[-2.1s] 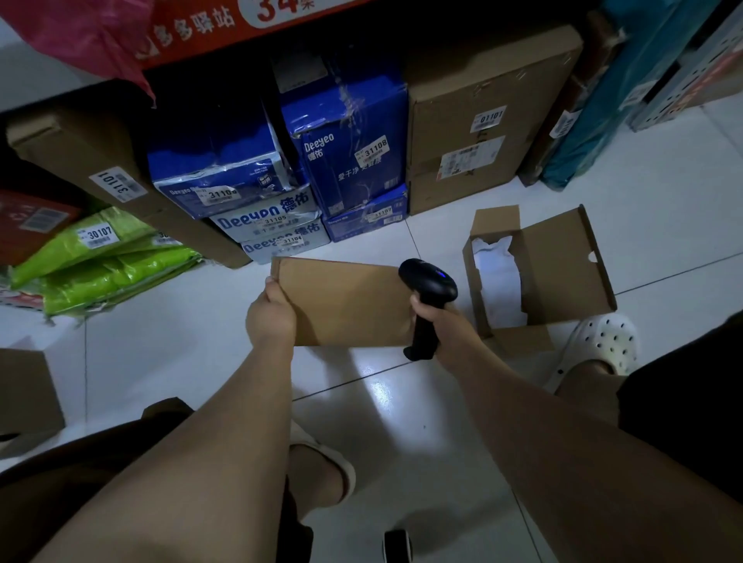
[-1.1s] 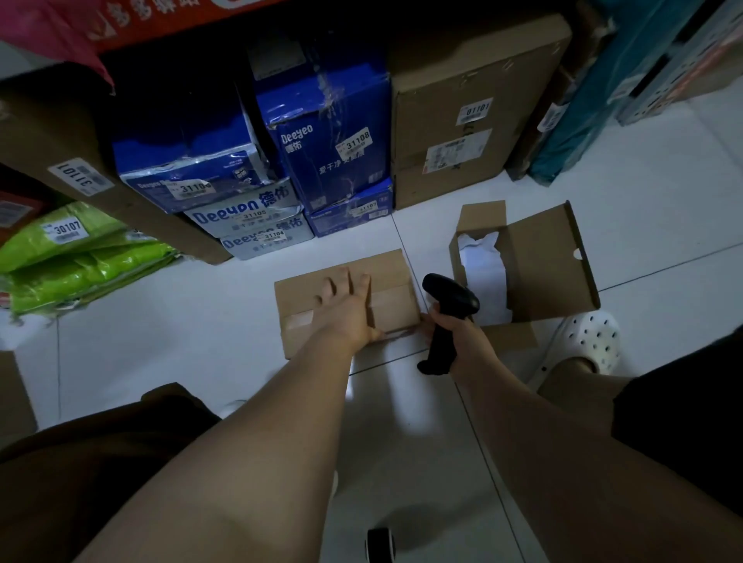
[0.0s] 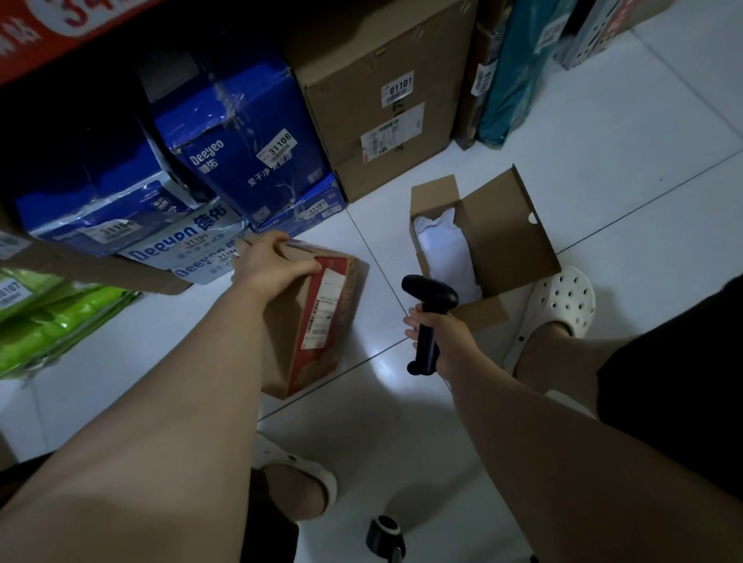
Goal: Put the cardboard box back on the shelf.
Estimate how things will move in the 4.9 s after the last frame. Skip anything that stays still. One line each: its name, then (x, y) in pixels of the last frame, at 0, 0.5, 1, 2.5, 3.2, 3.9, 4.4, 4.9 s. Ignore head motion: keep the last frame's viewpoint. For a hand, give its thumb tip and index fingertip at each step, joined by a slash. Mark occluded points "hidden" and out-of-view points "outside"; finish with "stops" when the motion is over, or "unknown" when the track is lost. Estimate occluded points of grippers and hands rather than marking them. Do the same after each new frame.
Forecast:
cardboard box with red flower print: (308, 316) (312, 321) (311, 311) (320, 356) (306, 324) (304, 325) (294, 337) (292, 336)
black handheld barcode scanner: (428, 318) (414, 302) (397, 263) (408, 365) (384, 306) (319, 279) (355, 362) (340, 370)
left hand: (319, 264)/(292, 237) (317, 273)/(293, 244) (320, 297)/(296, 255) (326, 339)/(298, 301) (288, 298)/(258, 330) (278, 334)/(262, 351) (294, 414)/(302, 348) (292, 416)/(292, 364)
right hand: (408, 316)/(411, 311) (393, 303)/(396, 296) (372, 254)/(369, 257) (384, 363)/(386, 358) (360, 304)/(362, 310) (304, 301)/(318, 292) (325, 365)/(346, 379) (312, 371)/(328, 386)

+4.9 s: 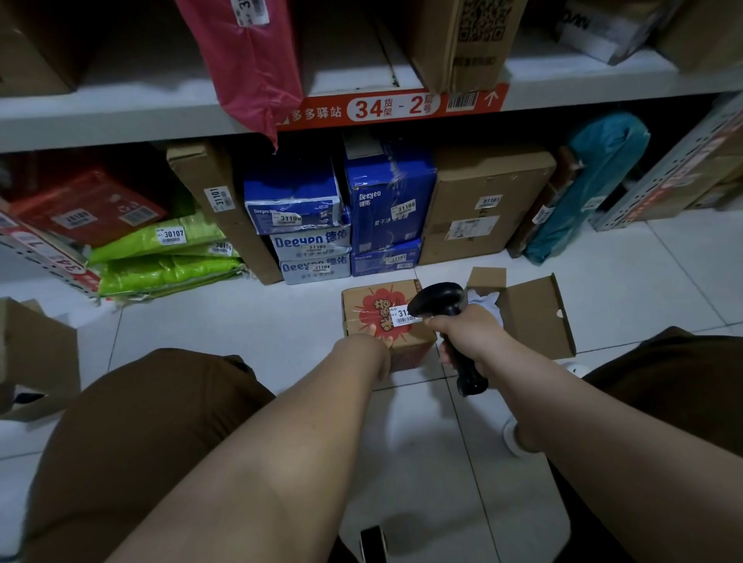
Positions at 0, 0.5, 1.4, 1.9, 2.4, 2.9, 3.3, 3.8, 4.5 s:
left hand: (372, 375)/(373, 346) (373, 379)/(382, 340) (372, 381)/(384, 342) (374, 377)/(387, 338) (373, 380)/(384, 339) (373, 380)/(385, 337) (375, 381)/(387, 339) (376, 381)/(385, 337) (394, 352)/(394, 289)

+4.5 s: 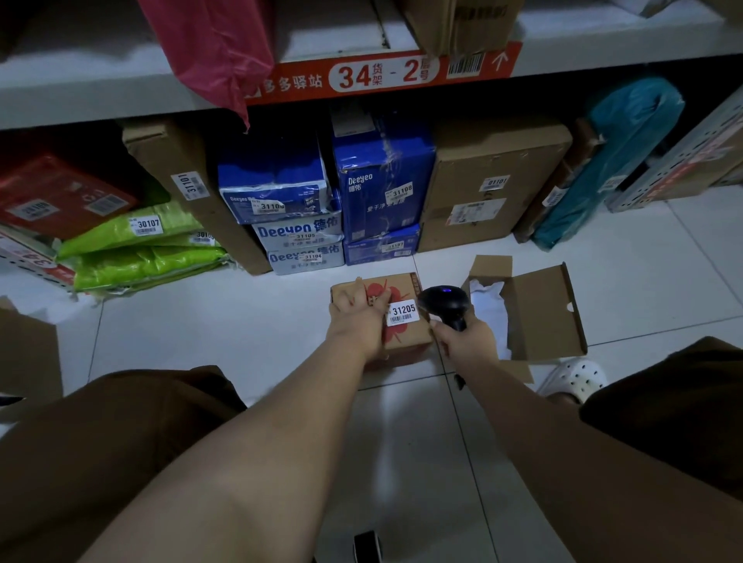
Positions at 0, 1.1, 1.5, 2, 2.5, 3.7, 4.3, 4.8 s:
cardboard box with red flower print: (382, 318) (386, 312) (392, 318) (387, 295) (370, 235) outside outside outside
black handheld barcode scanner: (448, 322) (439, 350) (449, 348) (463, 324) (494, 242) outside outside outside
left hand: (387, 357)/(388, 287) (351, 286)/(359, 295) (355, 291)/(364, 298) (331, 253)/(347, 269) (277, 195)/(296, 217) (242, 67)/(250, 56) (311, 70)/(345, 57) (308, 62)/(330, 64)
right hand: (433, 324)/(442, 333) (428, 329)/(413, 331) (437, 326)/(420, 329) (442, 300)/(433, 303) (456, 216)/(452, 228) outside outside outside

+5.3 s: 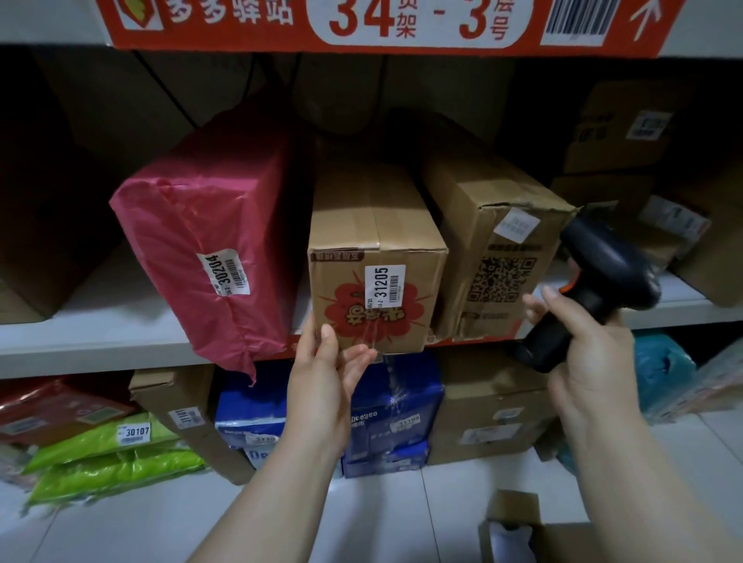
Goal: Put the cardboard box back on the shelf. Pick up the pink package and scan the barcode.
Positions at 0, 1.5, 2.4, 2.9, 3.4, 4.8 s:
black handheld barcode scanner: (590, 290) (435, 327) (372, 396) (394, 552) outside outside
pink plastic-wrapped package: (214, 241) (226, 234) (244, 327) (313, 492) (323, 543) outside
left hand: (326, 325)/(323, 302) (244, 343)/(239, 342) (180, 487)/(216, 477) (248, 514)/(294, 539) (257, 522)/(299, 521) outside
right hand: (544, 288)/(567, 267) (399, 345)/(404, 326) (326, 409)/(332, 390) outside/(346, 521) outside outside

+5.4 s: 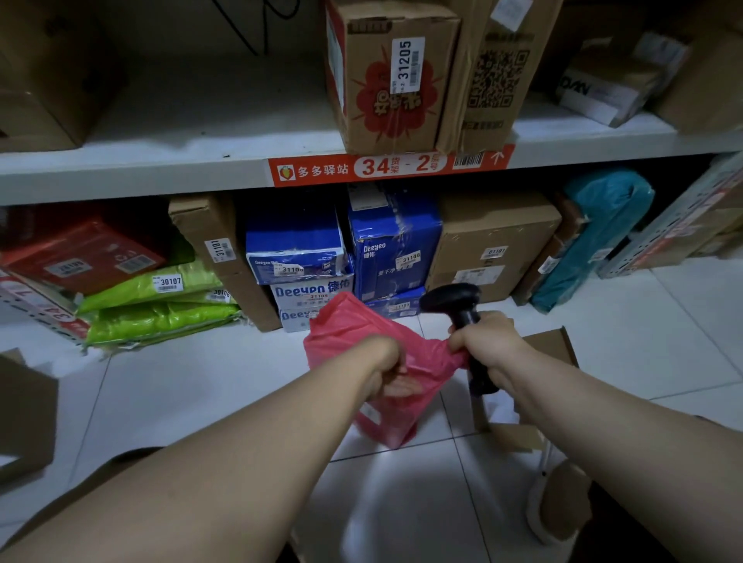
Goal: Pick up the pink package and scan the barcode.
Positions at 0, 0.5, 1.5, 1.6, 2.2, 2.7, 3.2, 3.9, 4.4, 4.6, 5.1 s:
black handheld barcode scanner: (462, 329) (468, 330) (449, 369) (446, 369) (452, 359) (471, 343) (459, 353) (461, 355) (465, 344) (464, 342) (462, 358)
pink plastic-wrapped package: (381, 367) (392, 376) (362, 442) (357, 453) (350, 406) (363, 365) (379, 382) (390, 383) (402, 381) (394, 372) (362, 366)
left hand: (396, 369)/(409, 376) (378, 399)/(409, 319) (350, 490)/(354, 472) (342, 507)/(347, 493) (329, 402)/(335, 407) (364, 354)/(359, 362) (377, 370)/(370, 379) (367, 457)/(374, 436) (392, 400)/(392, 404) (389, 366)/(383, 373) (316, 341)/(313, 330)
right hand: (451, 354)/(448, 340) (463, 356)/(460, 342) (435, 388)/(437, 380) (433, 388)/(435, 379) (439, 379)/(441, 367) (452, 358)/(456, 352) (445, 371)/(448, 367) (448, 372)/(450, 371) (449, 360)/(454, 357) (450, 357)/(454, 348) (449, 375)/(455, 366)

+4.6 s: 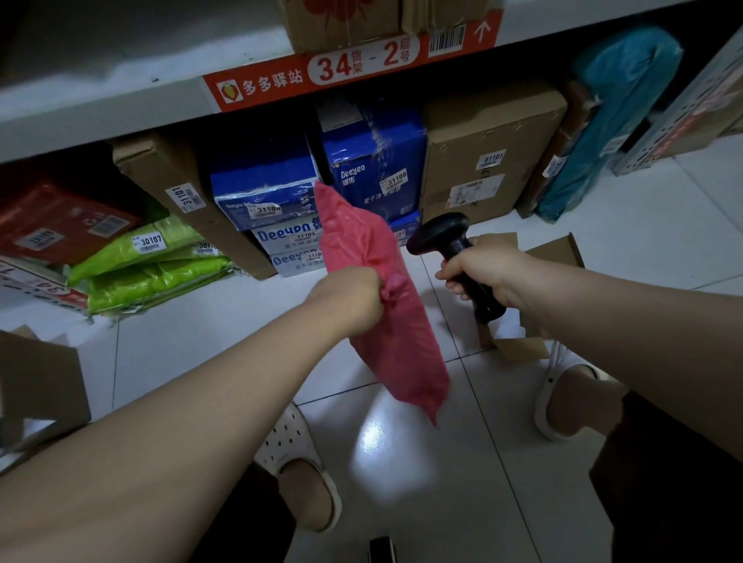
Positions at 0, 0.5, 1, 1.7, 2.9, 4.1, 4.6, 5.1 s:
black handheld barcode scanner: (454, 261) (454, 279) (458, 304) (474, 293) (402, 224) (455, 246) (465, 210) (449, 292)
pink plastic-wrapped package: (381, 302) (349, 300) (339, 294) (375, 306) (378, 294) (373, 284) (372, 290) (368, 297)
left hand: (374, 297)/(370, 304) (296, 281)/(293, 270) (277, 277)/(275, 254) (300, 303)/(296, 289) (401, 291)/(383, 279) (319, 312)/(294, 284) (363, 323)/(389, 297) (349, 320)/(365, 304)
right hand: (439, 279)/(443, 269) (442, 298)/(447, 288) (440, 316)/(446, 310) (462, 309)/(462, 301) (391, 252)/(391, 238) (434, 265)/(438, 256) (442, 234)/(448, 223) (420, 293)/(424, 300)

